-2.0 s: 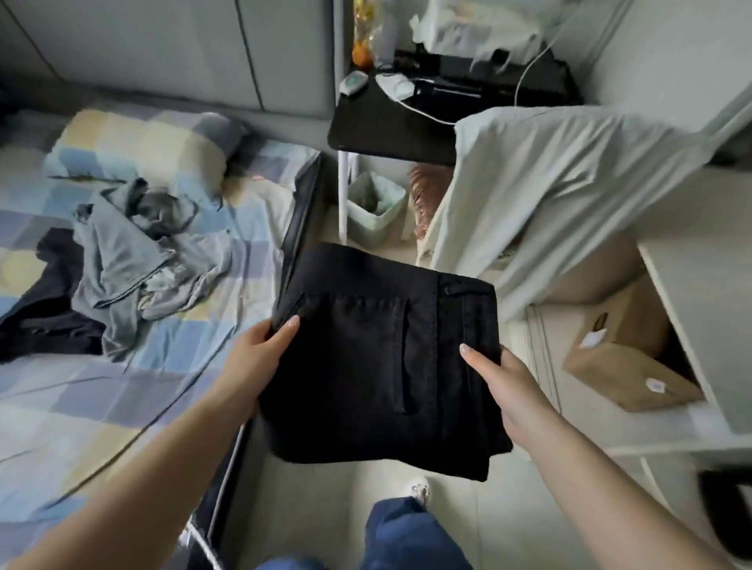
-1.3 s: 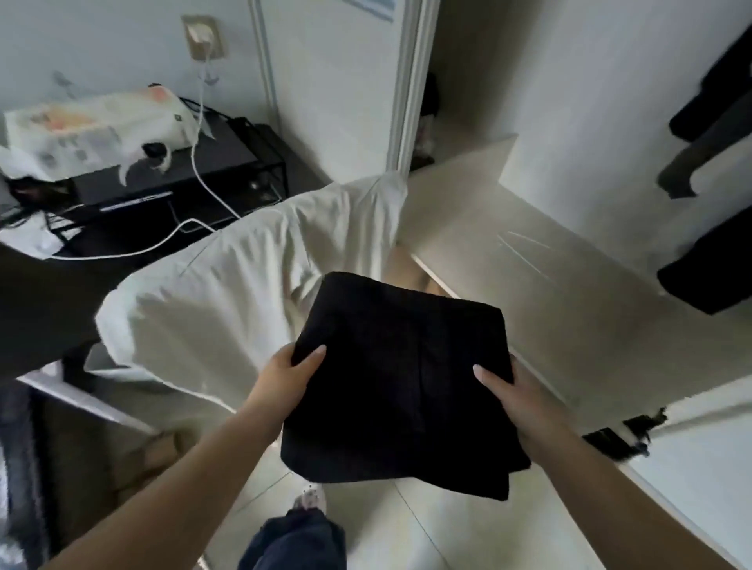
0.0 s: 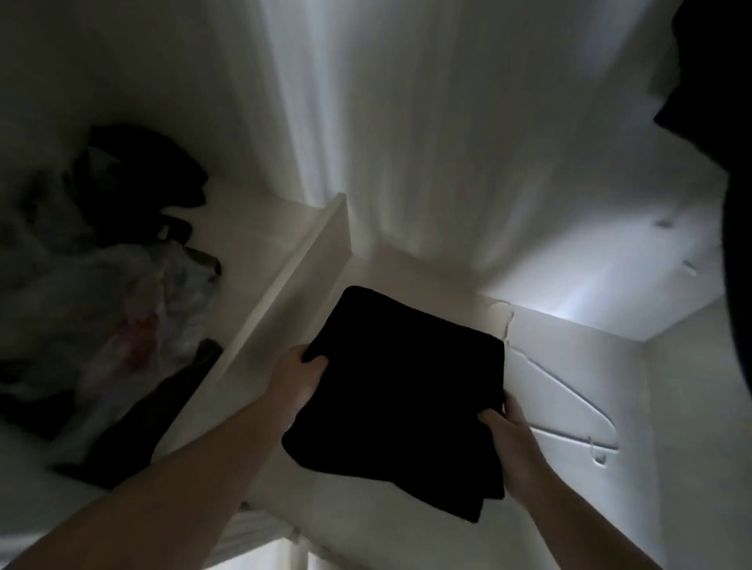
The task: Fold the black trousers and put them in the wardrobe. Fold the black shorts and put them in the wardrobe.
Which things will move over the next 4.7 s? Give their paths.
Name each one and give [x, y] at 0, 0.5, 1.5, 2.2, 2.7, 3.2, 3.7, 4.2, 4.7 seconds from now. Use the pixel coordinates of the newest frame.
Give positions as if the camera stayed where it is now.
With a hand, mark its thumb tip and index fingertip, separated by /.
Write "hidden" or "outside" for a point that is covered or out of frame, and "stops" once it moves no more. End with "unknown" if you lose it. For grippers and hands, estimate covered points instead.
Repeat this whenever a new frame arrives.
black trousers: [402, 400] [396, 319] [395, 308] [387, 318] [387, 318] hidden hidden hidden hidden
left hand: [322, 361]/[332, 361] [349, 308]/[330, 284] [391, 317]/[375, 283] [319, 288]/[325, 284] unknown
right hand: [475, 414]/[478, 384] [445, 331]/[460, 302] [412, 318]/[430, 290] [369, 260]/[369, 245] unknown

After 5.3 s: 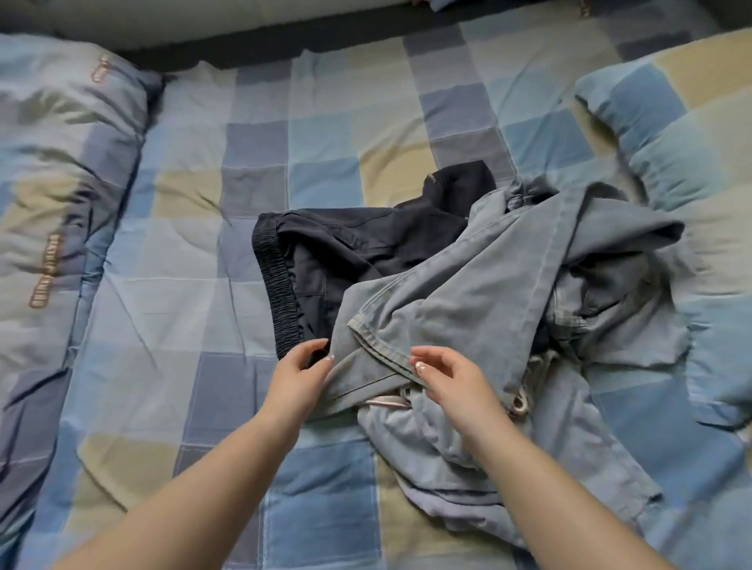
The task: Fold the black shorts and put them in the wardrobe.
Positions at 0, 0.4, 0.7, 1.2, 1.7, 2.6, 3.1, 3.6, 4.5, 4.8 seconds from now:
black shorts: [353, 253] [352, 256] [348, 259] [352, 301] hidden hidden hidden hidden hidden outside
left hand: [332, 355]/[333, 342] [304, 344]/[284, 332] [327, 380]/[339, 362] [268, 488]/[387, 415] unknown
right hand: [413, 363]/[406, 353] [377, 389]/[365, 376] [342, 339]/[363, 309] [460, 276]/[441, 236] unknown

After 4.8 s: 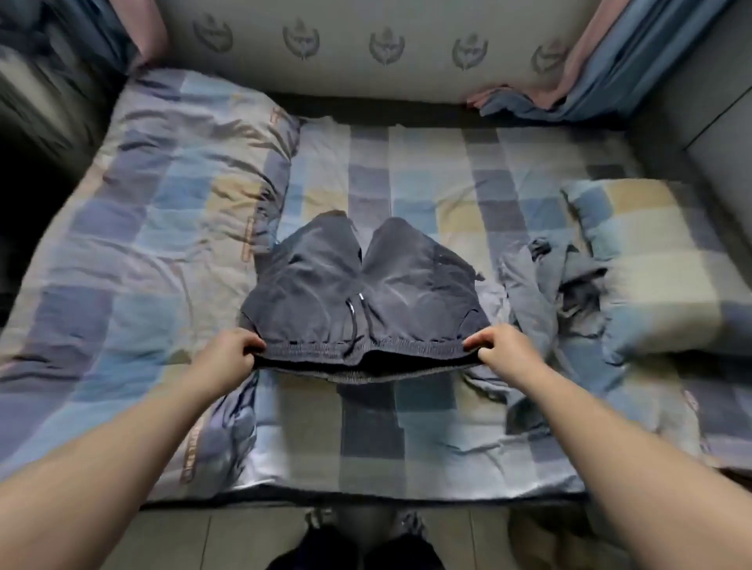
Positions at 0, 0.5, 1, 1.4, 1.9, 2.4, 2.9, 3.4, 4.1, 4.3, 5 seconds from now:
black shorts: [364, 300] [365, 380] [364, 375] [355, 370] [352, 373] [366, 375] [408, 380] [432, 364] [422, 383] [422, 383] [420, 433]
left hand: [240, 362]/[261, 352] [285, 478]/[285, 467] [270, 429]/[272, 429] [258, 379]/[256, 373] [268, 349]/[271, 339] [287, 323]/[288, 310] [379, 310]/[372, 292] [474, 338]/[471, 314] [388, 452]/[367, 436] [387, 466]/[379, 467] [383, 534]/[381, 549]
right hand: [487, 355]/[462, 349] [446, 466]/[434, 462] [369, 447]/[362, 444] [272, 435]/[266, 421] [267, 437]/[259, 413] [289, 412]/[298, 404] [397, 426]/[382, 406] [459, 436]/[471, 408] [454, 466]/[459, 479] [444, 474]/[445, 478] [459, 551]/[459, 554]

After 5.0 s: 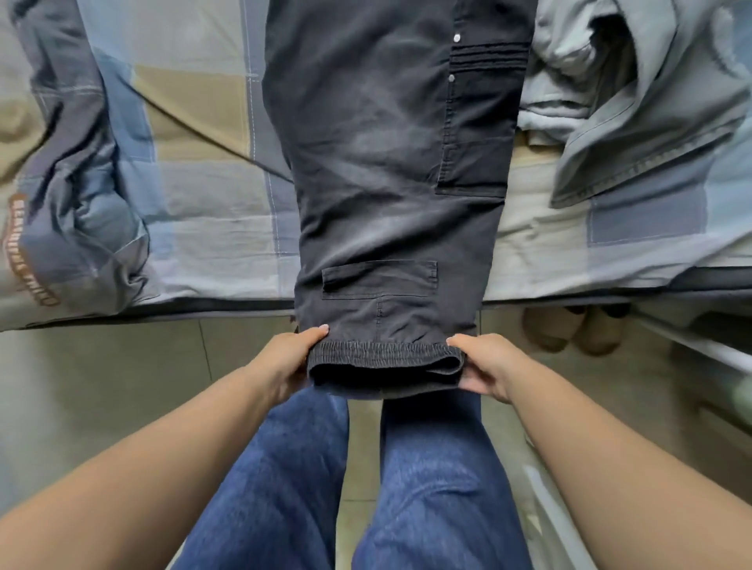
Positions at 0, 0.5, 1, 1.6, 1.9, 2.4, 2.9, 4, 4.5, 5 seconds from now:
black shorts: [388, 188] [401, 125] [398, 89] [403, 72] [402, 75] [403, 72] [415, 112] hidden outside outside
left hand: [331, 330]/[334, 343] [295, 162]/[315, 178] outside [334, 32]/[324, 33] [316, 61]/[265, 48] [363, 45]/[352, 52] [340, 57]/[336, 54] unknown
right hand: [442, 345]/[441, 349] [501, 172]/[484, 177] outside [487, 17]/[492, 36] [499, 68]/[532, 65] [471, 58]/[488, 61] [518, 73]/[522, 68] unknown

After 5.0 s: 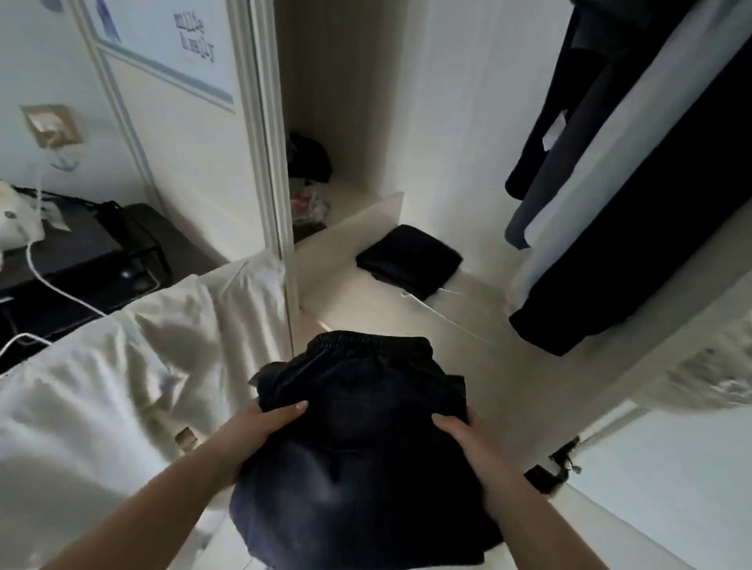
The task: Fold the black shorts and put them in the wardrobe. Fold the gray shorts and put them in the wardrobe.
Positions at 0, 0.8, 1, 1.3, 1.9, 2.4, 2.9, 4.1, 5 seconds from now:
black shorts: [364, 452] [397, 323] [407, 305] [438, 301] [499, 317] [494, 320] [492, 307] hidden hidden
left hand: [307, 408]/[310, 399] [378, 285]/[376, 294] [391, 269]/[391, 278] [427, 266]/[429, 266] [483, 294]/[480, 293] [469, 315]/[470, 292] [461, 304]/[457, 286] [46, 261]/[39, 248] unknown
right hand: [427, 414]/[429, 402] [441, 329]/[450, 321] [444, 308]/[452, 308] [475, 312]/[480, 313] [540, 328]/[552, 323] [480, 344]/[503, 337] [489, 323]/[490, 321] [97, 244]/[74, 233] unknown

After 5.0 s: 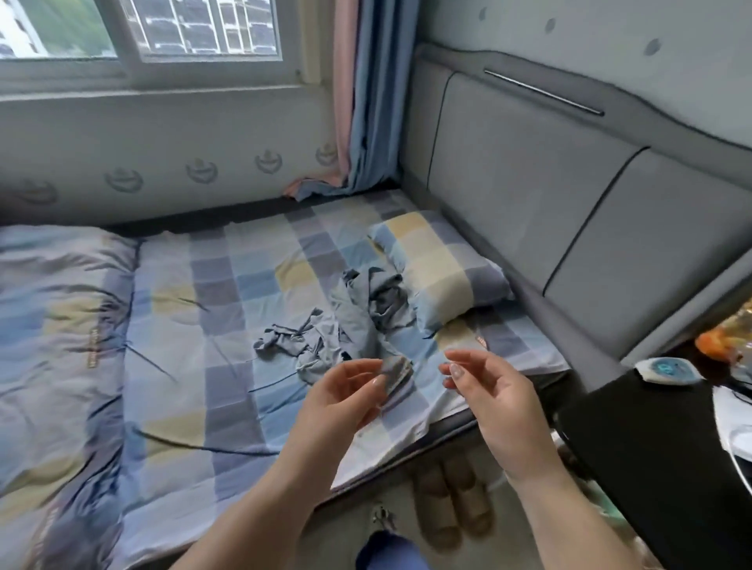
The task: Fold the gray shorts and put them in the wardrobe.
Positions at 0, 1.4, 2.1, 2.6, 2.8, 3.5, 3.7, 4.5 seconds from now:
light gray shorts: [305, 343] [312, 344] [293, 313] [279, 275] [266, 265] [139, 271] [117, 289] [145, 300]
left hand: [385, 381]/[388, 368] [309, 372]/[296, 362] [302, 320]/[290, 304] [266, 238]/[262, 238] [244, 214]/[240, 213] [97, 285]/[69, 266] [2, 273]/outside outside
right hand: [448, 367]/[442, 353] [331, 371]/[318, 357] [298, 305]/[295, 299] [245, 238]/[240, 225] [228, 208]/[221, 199] [111, 108]/[110, 96] [165, 143]/[152, 136] [230, 141]/[214, 139]

